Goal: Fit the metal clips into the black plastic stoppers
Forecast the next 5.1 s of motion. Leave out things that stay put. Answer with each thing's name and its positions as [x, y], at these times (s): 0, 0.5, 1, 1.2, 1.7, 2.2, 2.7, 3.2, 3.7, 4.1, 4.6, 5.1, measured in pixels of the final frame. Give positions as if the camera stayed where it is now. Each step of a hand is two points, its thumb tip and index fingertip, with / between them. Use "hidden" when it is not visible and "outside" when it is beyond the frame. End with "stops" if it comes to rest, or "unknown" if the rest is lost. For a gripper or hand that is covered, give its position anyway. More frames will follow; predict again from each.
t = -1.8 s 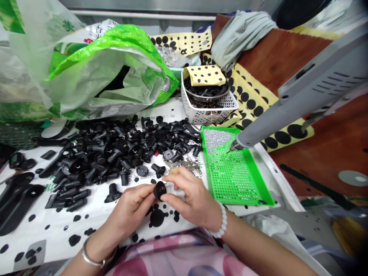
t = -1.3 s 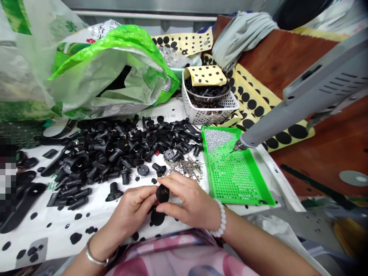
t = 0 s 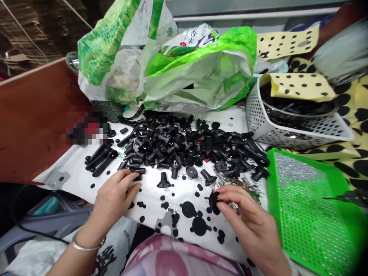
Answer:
black round plastic cap: [214, 202] [211, 207] [217, 208] [223, 209] [219, 213] [208, 215] [211, 213] [211, 205] [210, 213] [210, 224] [210, 205] [213, 207]
black plastic stopper tube: [137, 177] [137, 178] [175, 191] [186, 196] [196, 203] [197, 209] [202, 208] [201, 205] [201, 209] [200, 219] [203, 204] [203, 205]
left hand: [139, 182]/[140, 174] [140, 182]/[140, 174] [182, 193]/[184, 187] [192, 198]/[195, 191] [198, 202]/[206, 198] [198, 211]/[206, 213] [202, 213]/[208, 216] [201, 207]/[204, 212] [200, 213]/[205, 214] [202, 226]/[203, 232] [198, 205]/[205, 202] [204, 211]/[209, 209]
right hand: [222, 205]/[220, 200] [219, 209]/[216, 206] [225, 210]/[223, 206] [229, 211]/[228, 206] [226, 216]/[225, 210] [217, 220]/[211, 214] [220, 229]/[211, 203] [212, 219]/[213, 202] [214, 226]/[202, 198] [216, 239]/[204, 208] [212, 216]/[207, 194] [216, 222]/[212, 193]

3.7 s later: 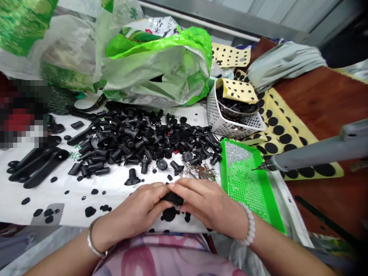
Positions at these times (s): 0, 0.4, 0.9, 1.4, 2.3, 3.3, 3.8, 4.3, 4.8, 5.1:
black round plastic cap: [178, 199] [177, 208] [177, 191] [180, 193] [176, 194] [172, 181] hidden hidden hidden hidden
black plastic stopper tube: [170, 197] [168, 206] [171, 192] [171, 193] [168, 193] [166, 183] hidden hidden hidden hidden
black round plastic cap: [187, 156] [187, 156] [187, 156] [187, 156] [187, 156] [187, 156] [187, 156] [180, 147] [171, 135] [114, 176]
black flanged plastic stopper: [177, 167] [177, 167] [177, 167] [177, 167] [177, 167] [177, 167] [177, 167] [177, 167] [177, 167] [169, 167]
left hand: [169, 201]/[174, 201] [170, 212]/[172, 217] [167, 194]/[173, 190] [172, 198]/[177, 195] [171, 198]/[173, 200] [163, 185]/[169, 175] [161, 137]/[159, 125] [192, 159]/[190, 157] [174, 140]/[174, 134] [117, 178]/[121, 171]
right hand: [180, 209]/[170, 186] [181, 219]/[171, 195] [178, 201]/[175, 183] [181, 205]/[179, 180] [172, 213]/[173, 187] [168, 183]/[171, 198] [205, 175]/[202, 175] [211, 183]/[208, 180] [182, 191]/[182, 184] [171, 176]/[173, 167]

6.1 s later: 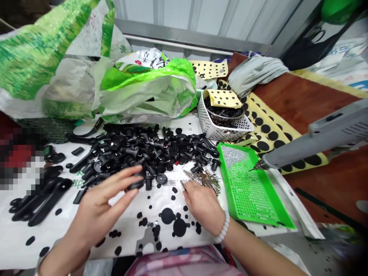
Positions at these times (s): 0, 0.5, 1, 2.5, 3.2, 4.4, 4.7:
black round plastic cap: [136, 184] [162, 179] [175, 186] [179, 196] [182, 202] [178, 207] [179, 208]
small metal clip: [183, 186] [185, 191] [196, 182] hidden hidden [180, 205] [182, 206]
left hand: [138, 189]/[143, 179] [164, 179]/[164, 172] [176, 189]/[174, 175] [179, 200]/[186, 184] [183, 205]/[185, 188] [171, 207]/[181, 199] [170, 205]/[179, 202]
right hand: [188, 190]/[187, 193] [193, 191]/[191, 196] [205, 186]/[202, 184] [184, 193]/[180, 196] [192, 200]/[184, 204] [180, 222]/[177, 198] [183, 224]/[177, 196]

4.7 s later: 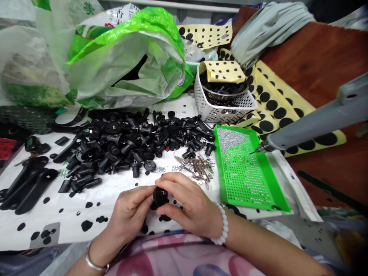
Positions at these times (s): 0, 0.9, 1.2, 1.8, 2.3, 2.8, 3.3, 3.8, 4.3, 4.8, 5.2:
black round plastic cap: [160, 196] [154, 194] [157, 200] [162, 194] [156, 191] [155, 195] [167, 184] [169, 190] [171, 195] [171, 196] [170, 198]
small metal clip: [163, 195] [155, 195] [159, 200] [165, 194] [160, 190] [162, 193] hidden hidden hidden hidden hidden
left hand: [154, 193]/[163, 189] [152, 191]/[159, 194] [155, 195]/[158, 207] [159, 192]/[164, 197] [156, 189]/[162, 192] [156, 190]/[166, 191] [105, 195]/[107, 180] [131, 178]/[130, 176] [97, 183]/[97, 181] [83, 190]/[78, 185] [82, 198]/[80, 184]
right hand: [159, 214]/[155, 185] [145, 229]/[146, 178] [151, 224]/[145, 188] [149, 227]/[160, 187] [144, 213]/[154, 180] [161, 196]/[157, 191] [173, 185]/[169, 181] [175, 191]/[171, 188] [180, 196]/[176, 191] [178, 197]/[175, 193] [176, 197]/[173, 193]

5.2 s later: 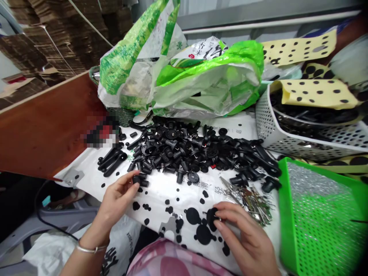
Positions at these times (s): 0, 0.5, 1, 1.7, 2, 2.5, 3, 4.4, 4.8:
black round plastic cap: [212, 219] [211, 219] [216, 227] [203, 229] [205, 227] [212, 212] [208, 205] [210, 215] [208, 207]
small metal clip: hidden [218, 219] [227, 230] [223, 221] [221, 218] [219, 214] [215, 206] [219, 218] [214, 212]
black plastic stopper tube: [138, 179] [138, 182] [192, 210] [194, 219] [196, 217] [203, 207] [201, 201] [203, 211] [202, 203]
left hand: [140, 182]/[140, 170] [141, 183]/[140, 176] [189, 203]/[193, 203] [197, 206]/[192, 226] [199, 201]/[192, 221] [205, 194]/[200, 216] [199, 196]/[201, 202] [203, 201]/[200, 208] [202, 197]/[199, 203]
right hand: [220, 222]/[217, 216] [219, 222]/[217, 219] [226, 232]/[224, 225] [216, 238]/[208, 233] [207, 248]/[205, 209] [211, 228]/[208, 198] [213, 216]/[212, 190] [215, 230]/[207, 200] [208, 221]/[207, 197]

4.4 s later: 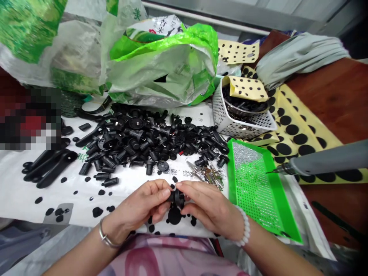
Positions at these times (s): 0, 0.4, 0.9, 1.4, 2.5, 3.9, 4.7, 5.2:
black round plastic cap: [179, 199] [177, 192] [174, 195] [172, 187] [180, 193] hidden hidden hidden
black plastic stopper tube: [172, 196] [171, 190] [168, 192] [167, 187] [171, 191] hidden hidden hidden
black round plastic cap: [163, 166] [163, 166] [163, 166] [163, 166] [163, 166] [163, 166] [164, 167] [171, 166]
small metal clip: hidden hidden hidden hidden hidden hidden [193, 178] [196, 185]
left hand: [172, 187]/[170, 194] [171, 184]/[169, 190] [168, 184]/[164, 193] [167, 183]/[163, 191] [174, 188]/[173, 190] [162, 178]/[165, 171] [165, 172]/[167, 165] [173, 166]/[169, 162]
right hand: [183, 211]/[175, 186] [176, 205]/[175, 183] [177, 205]/[169, 180] [172, 199]/[168, 180] [176, 203]/[175, 187] [195, 168]/[192, 172] [200, 186]/[195, 186] [205, 188]/[196, 185]

